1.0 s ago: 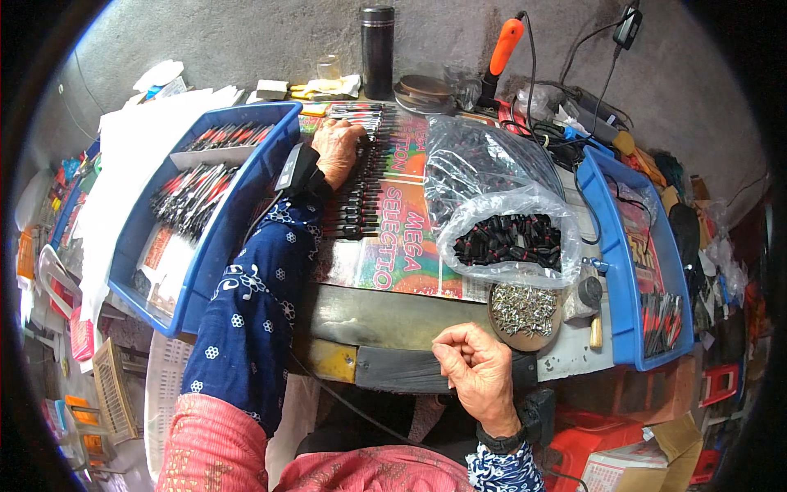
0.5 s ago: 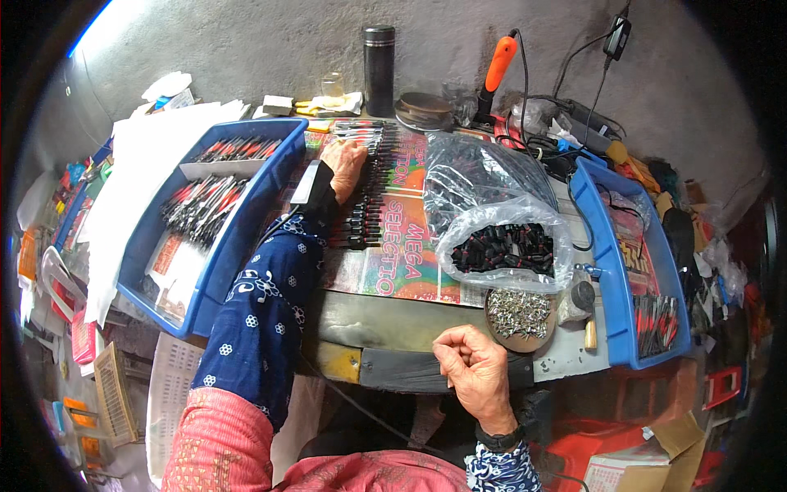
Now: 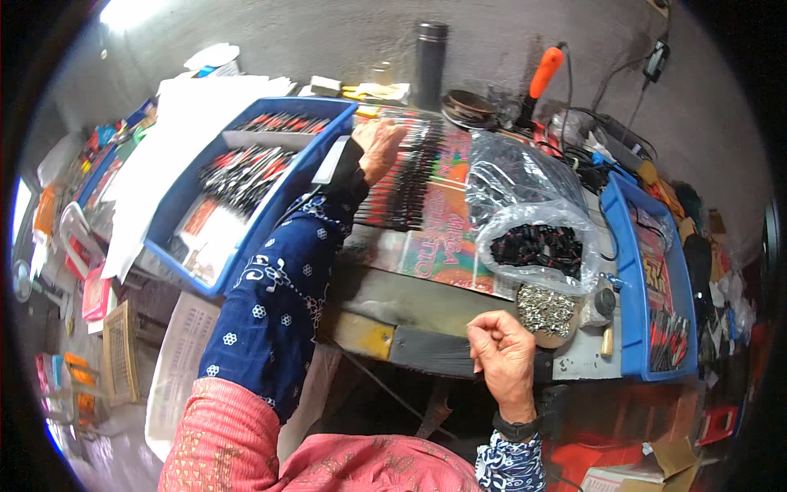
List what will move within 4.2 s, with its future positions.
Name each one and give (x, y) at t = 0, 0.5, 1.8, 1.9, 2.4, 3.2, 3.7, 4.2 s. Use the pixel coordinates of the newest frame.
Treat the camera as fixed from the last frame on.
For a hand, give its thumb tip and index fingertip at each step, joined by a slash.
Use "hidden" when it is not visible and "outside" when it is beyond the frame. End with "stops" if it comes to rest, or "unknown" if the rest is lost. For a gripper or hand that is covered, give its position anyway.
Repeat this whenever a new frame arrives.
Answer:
dark metal tweezer half: hidden hidden hidden hidden hidden hidden (335, 259) (454, 397)
dark metal tweezer half: hidden hidden hidden hidden hidden hidden (674, 331) (548, 399)
left hand: (398, 137)/(400, 138) (343, 121)/(340, 129) (270, 143)/(265, 140) (264, 143)/(260, 141) (251, 146)/(248, 143) (248, 138)/(250, 133) (339, 249)/(346, 245) (462, 400)/(473, 380)
right hand: (470, 329)/(470, 328) (478, 309)/(475, 313) (690, 276)/(684, 285) (692, 286)/(687, 296) (670, 318)/(672, 323) (659, 332)/(662, 334) (672, 329)/(673, 333) (541, 391)/(544, 387)

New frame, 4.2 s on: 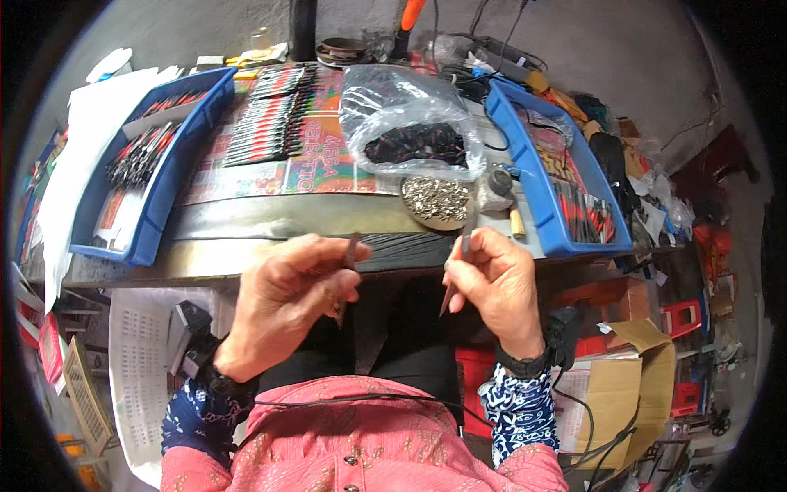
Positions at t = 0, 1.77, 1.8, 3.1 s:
dark metal tweezer half: (347, 280) (360, 296) (360, 296) (363, 161)
dark metal tweezer half: (456, 271) (373, 297) (373, 297) (372, 161)
left hand: (355, 280)/(362, 259) (361, 283)/(370, 279) (362, 284)/(370, 280) (373, 127)/(379, 128)
right hand: (445, 263)/(448, 259) (366, 305)/(365, 251) (366, 305)/(365, 251) (360, 153)/(357, 110)

